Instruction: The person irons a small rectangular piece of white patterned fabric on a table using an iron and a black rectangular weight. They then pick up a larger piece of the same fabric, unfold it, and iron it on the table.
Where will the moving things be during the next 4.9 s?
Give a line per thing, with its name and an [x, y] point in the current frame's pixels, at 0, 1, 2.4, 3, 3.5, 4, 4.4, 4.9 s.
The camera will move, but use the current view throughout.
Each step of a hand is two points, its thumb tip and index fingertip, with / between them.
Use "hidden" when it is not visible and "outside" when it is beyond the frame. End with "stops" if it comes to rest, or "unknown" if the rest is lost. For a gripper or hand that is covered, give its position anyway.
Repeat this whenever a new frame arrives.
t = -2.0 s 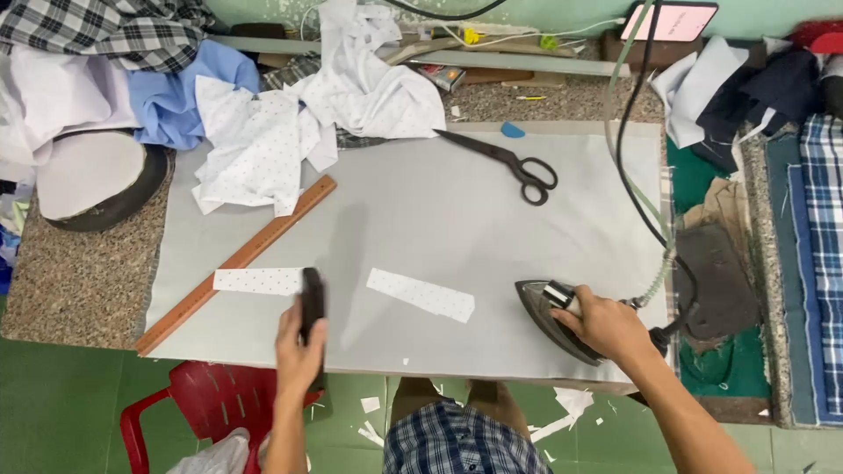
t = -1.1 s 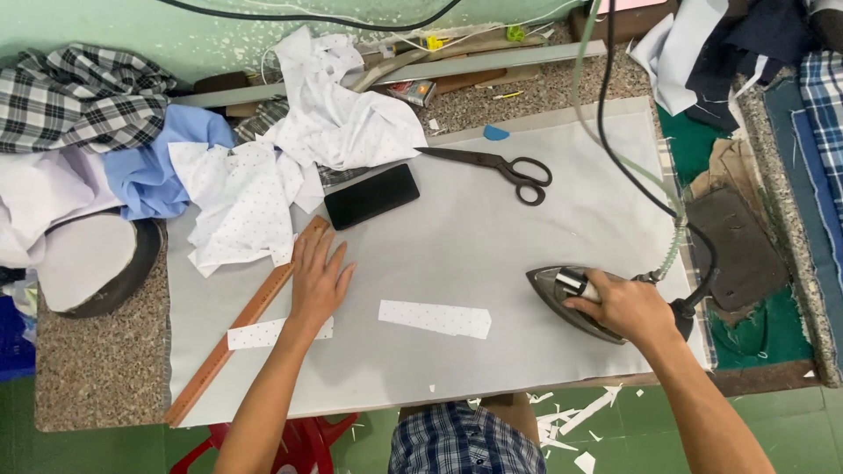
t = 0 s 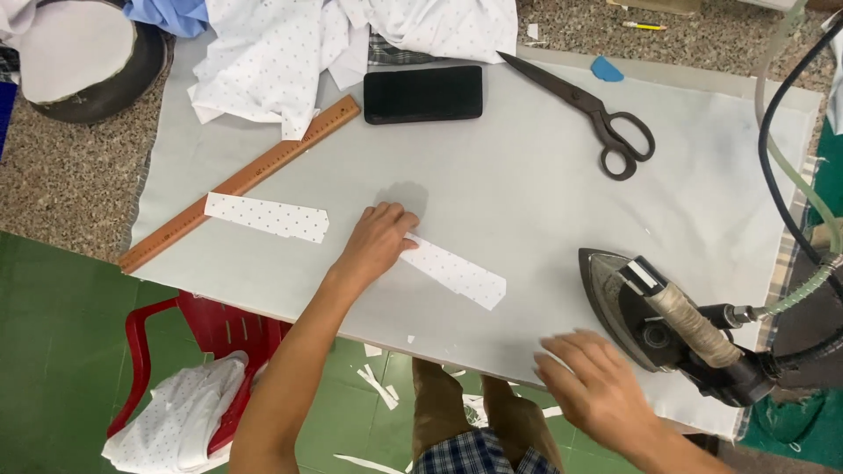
steam iron: [663, 325] [663, 325] [612, 343] [606, 337] [582, 321] [577, 316] [573, 314] [562, 308]
left hand: [413, 243]/[411, 226] [407, 270]/[410, 251] [504, 327]/[492, 278] [507, 326]/[494, 274] [505, 326]/[492, 274] [504, 325]/[492, 273] [478, 307]/[465, 260] [475, 304]/[463, 259]
right hand: [539, 368]/[542, 358] [502, 295]/[488, 283] [596, 364]/[600, 321] [585, 354]/[601, 320] [561, 339]/[579, 303] [551, 328]/[571, 299] [548, 326]/[570, 299] [539, 317]/[557, 289]

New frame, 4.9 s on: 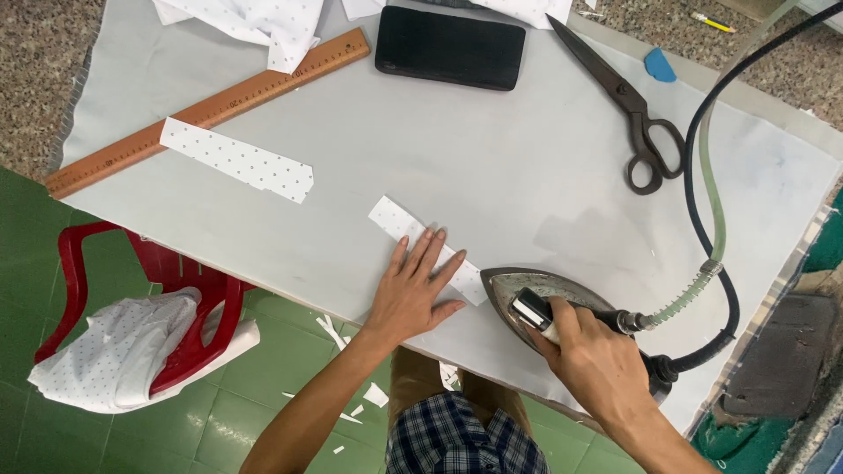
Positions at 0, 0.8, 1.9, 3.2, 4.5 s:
steam iron: [560, 324] [548, 310] [521, 297] [501, 270] [474, 256]
left hand: [467, 301]/[464, 250] [438, 281]/[434, 228] [420, 264]/[415, 218] [412, 257]/[409, 212] [392, 242]/[387, 198]
right hand: [534, 328]/[558, 303] [515, 316]/[546, 289] [501, 313]/[523, 278] [473, 283]/[495, 240] [447, 268]/[471, 225]

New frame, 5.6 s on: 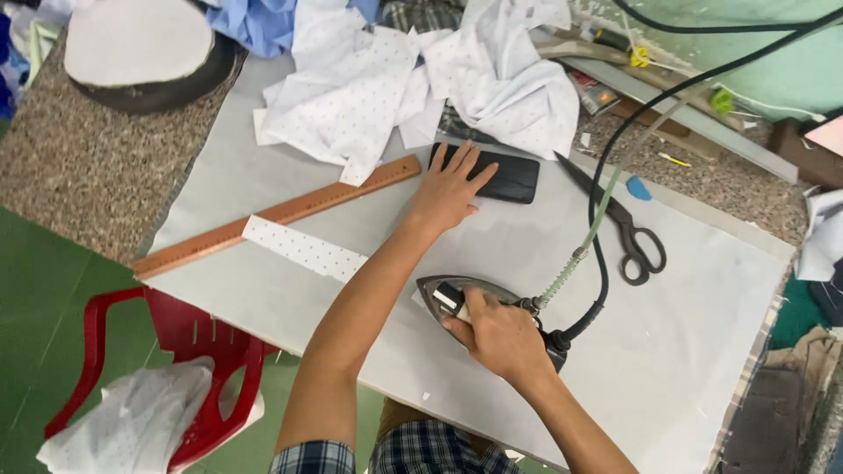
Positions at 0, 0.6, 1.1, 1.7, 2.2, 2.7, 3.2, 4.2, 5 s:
steam iron: [478, 313] [479, 327] [481, 333] [458, 313] [455, 311] [467, 324] [461, 317] [473, 307] [592, 399]
black rectangular weight: [485, 174] [343, 332] [586, 436] [576, 400] [571, 395] [571, 395] [567, 395] [302, 282] [473, 314]
left hand: [473, 208]/[494, 168] [361, 345]/[321, 308] [601, 441]/[624, 439] [603, 430]/[595, 418] [607, 434]/[614, 399] [607, 431]/[608, 400] [609, 410]/[599, 407] [295, 277]/[311, 264] [472, 341]/[505, 325]
right hand: [449, 323]/[471, 301] [459, 325]/[464, 292] [458, 319]/[480, 311] [436, 301]/[458, 293] [433, 298]/[453, 287] [436, 310]/[467, 303] [433, 304]/[460, 295] [436, 312]/[459, 301] [563, 410]/[577, 391]

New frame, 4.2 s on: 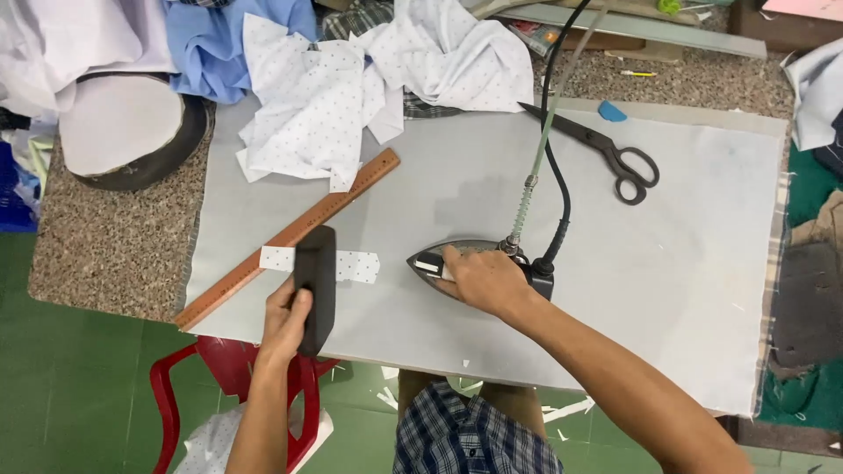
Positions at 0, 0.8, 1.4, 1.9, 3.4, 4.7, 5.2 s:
steam iron: [474, 270] [604, 323] [672, 320] [668, 320] [638, 284] [455, 280] [568, 341]
black rectangular weight: [314, 290] [478, 277] [524, 294] [515, 285] [416, 209] [363, 187] [433, 286]
white dotted fabric strip: [502, 317] [502, 317] [502, 317] [502, 317] [438, 286] hidden [482, 322]
left hand: [307, 287]/[319, 273] [487, 303]/[513, 279] [530, 322]/[555, 296] [518, 312]/[546, 288] [470, 310]/[466, 309] [382, 211]/[364, 166] [442, 308]/[462, 270]
right hand: [442, 283]/[460, 268] [586, 341]/[595, 320] [698, 378]/[721, 327] [722, 376]/[713, 321] [621, 276]/[642, 253] [421, 287]/[446, 277] [540, 351]/[563, 340]

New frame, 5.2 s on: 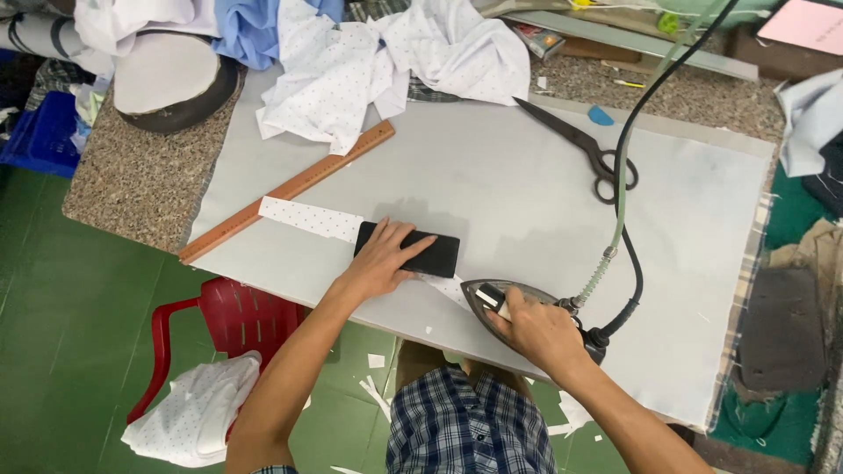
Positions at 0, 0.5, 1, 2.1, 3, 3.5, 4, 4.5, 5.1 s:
steam iron: [524, 316] [626, 314] [628, 317] [537, 239] [552, 236] [552, 236] [552, 236] [543, 233] [559, 323]
black rectangular weight: [407, 249] [477, 285] [428, 174] stops
white dotted fabric strip: [435, 280] [435, 280] [451, 282] [288, 217] [303, 217] stops
white dotted fabric strip: [312, 219] [312, 219] [312, 219] [330, 221] [422, 281] [423, 288] [421, 287] stops
left hand: [413, 271]/[435, 237] [472, 309]/[505, 283] [416, 254]/[399, 250] [363, 241]/[344, 230] [348, 263]/[344, 257] [393, 268]/[389, 265] [377, 270]/[382, 267] [458, 319]/[451, 286] [474, 325]/[459, 283]
right hand: [493, 316]/[517, 311] [627, 311]/[658, 290] [627, 325]/[660, 284] [513, 212]/[549, 202] [471, 277]/[468, 265] [458, 292]/[461, 279] [464, 300]/[455, 296] [535, 225]/[566, 185] [533, 327]/[549, 294]

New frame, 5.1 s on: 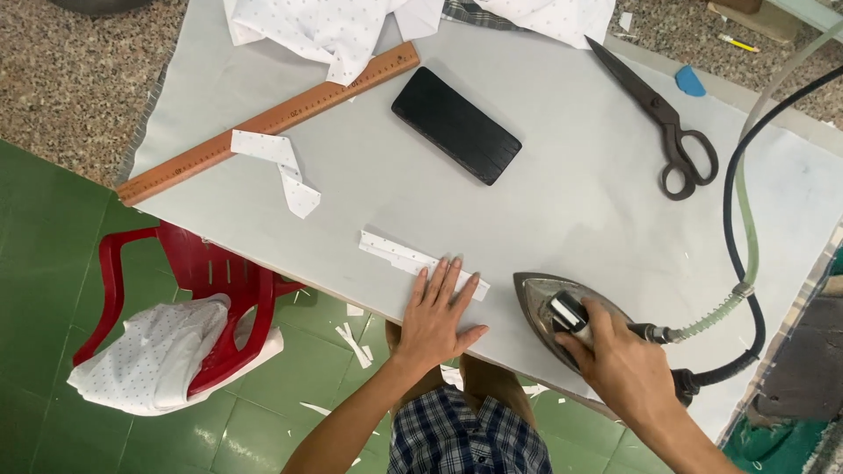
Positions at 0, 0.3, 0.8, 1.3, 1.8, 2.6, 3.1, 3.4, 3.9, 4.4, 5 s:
steam iron: [584, 329] [576, 335] [565, 327] [563, 327] [556, 321] [554, 317] [538, 295] [536, 292] [525, 271] [528, 272] [504, 266]
left hand: [489, 327]/[477, 273] [490, 329]/[478, 272] [491, 327]/[478, 271] [490, 327]/[478, 271] [476, 321]/[465, 264] [458, 309]/[446, 252] [437, 291]/[424, 239] [432, 288]/[421, 242] [433, 286]/[425, 243] [417, 276]/[406, 234] [410, 271]/[393, 229]
right hand: [561, 340]/[587, 304] [560, 349]/[577, 316] [551, 338]/[564, 307] [547, 341]/[559, 307] [542, 334]/[549, 300] [537, 329]/[545, 295] [501, 308]/[524, 277] [502, 311]/[518, 269] [493, 292]/[512, 255] [505, 295]/[520, 256] [488, 298]/[492, 252]

